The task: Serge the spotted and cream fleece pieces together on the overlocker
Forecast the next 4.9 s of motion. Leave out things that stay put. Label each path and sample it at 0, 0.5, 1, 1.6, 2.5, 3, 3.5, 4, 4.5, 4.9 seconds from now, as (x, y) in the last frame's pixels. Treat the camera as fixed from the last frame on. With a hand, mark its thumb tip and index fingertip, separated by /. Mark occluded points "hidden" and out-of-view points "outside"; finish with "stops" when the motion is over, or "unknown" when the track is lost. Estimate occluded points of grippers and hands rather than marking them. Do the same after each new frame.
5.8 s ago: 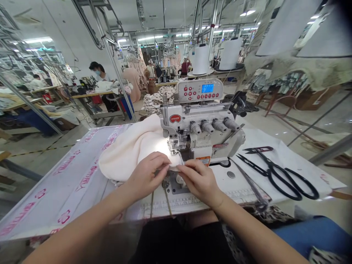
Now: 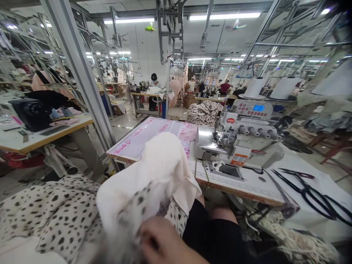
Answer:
spotted and cream fleece piece: (151, 187) (174, 205) (196, 223) (187, 225) (184, 234) (186, 172) (200, 156) (213, 169) (218, 169) (204, 180)

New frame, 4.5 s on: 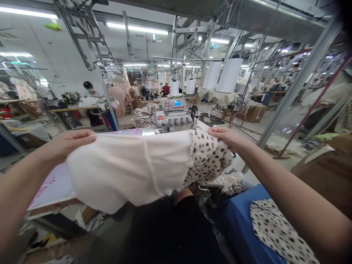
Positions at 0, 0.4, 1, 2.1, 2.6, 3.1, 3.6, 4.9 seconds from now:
spotted and cream fleece piece: (151, 165) (148, 179) (145, 187) (142, 189) (143, 193) (144, 192) (142, 201) (142, 203)
left hand: (97, 137)/(98, 141) (147, 149)/(147, 139) (154, 148)/(154, 152) (138, 157)/(133, 161) (138, 162)/(134, 167) (143, 170)/(145, 163) (150, 184)/(153, 186) (150, 188)/(156, 186)
right hand: (207, 132)/(209, 136) (164, 133)/(165, 138) (165, 202)/(165, 196) (159, 187)/(155, 187) (159, 188)/(154, 185) (163, 189)/(158, 189) (164, 190)/(158, 190) (165, 192)/(160, 192)

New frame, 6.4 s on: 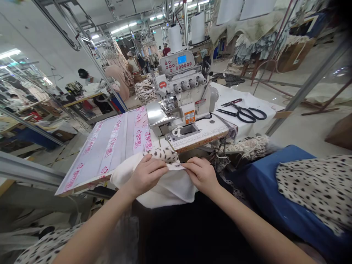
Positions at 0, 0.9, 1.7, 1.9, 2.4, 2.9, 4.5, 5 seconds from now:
spotted and cream fleece piece: (159, 183) (21, 90) (118, 151) (116, 147) (113, 150) (112, 152) (149, 138) (142, 128)
left hand: (162, 168)/(168, 170) (117, 141)/(113, 124) (130, 140)/(132, 139) (116, 144)/(120, 142) (124, 144)/(124, 141) (116, 143)/(120, 142) (159, 104)/(161, 105) (163, 117)/(164, 113)
right hand: (186, 168)/(180, 166) (92, 95)/(83, 90) (155, 142)/(154, 142) (155, 144)/(152, 145) (146, 140)/(144, 142) (140, 138)/(139, 142) (173, 121)/(174, 126) (175, 128)/(178, 136)

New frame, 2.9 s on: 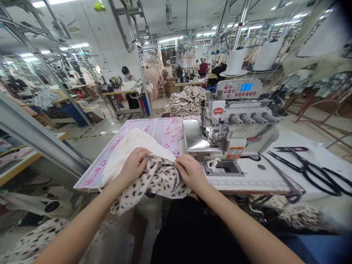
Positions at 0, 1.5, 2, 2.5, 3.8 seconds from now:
spotted and cream fleece piece: (143, 169) (185, 164) (184, 153) (187, 154) (185, 143)
left hand: (148, 158)/(152, 157) (201, 125)/(202, 126) (210, 147)/(209, 140) unknown
right hand: (177, 163)/(175, 166) (222, 156)/(220, 161) (226, 169)/(224, 178) (219, 157)/(219, 165) (222, 144)/(216, 143)

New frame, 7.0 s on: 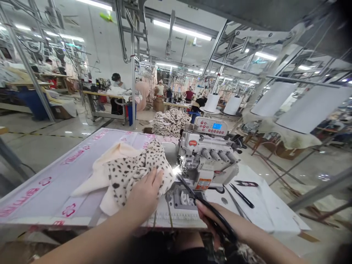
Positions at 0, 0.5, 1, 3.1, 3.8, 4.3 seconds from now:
spotted and cream fleece piece: (129, 172) (126, 183) (130, 189) (114, 194) (113, 201) (83, 217)
large black scissors: (209, 209) (200, 214) hidden (249, 207) hidden hidden
left hand: (150, 193)/(160, 173) (143, 243)/(149, 210) (162, 159)/(163, 159) (76, 204)/(78, 195) outside/(88, 252) outside/(8, 195)

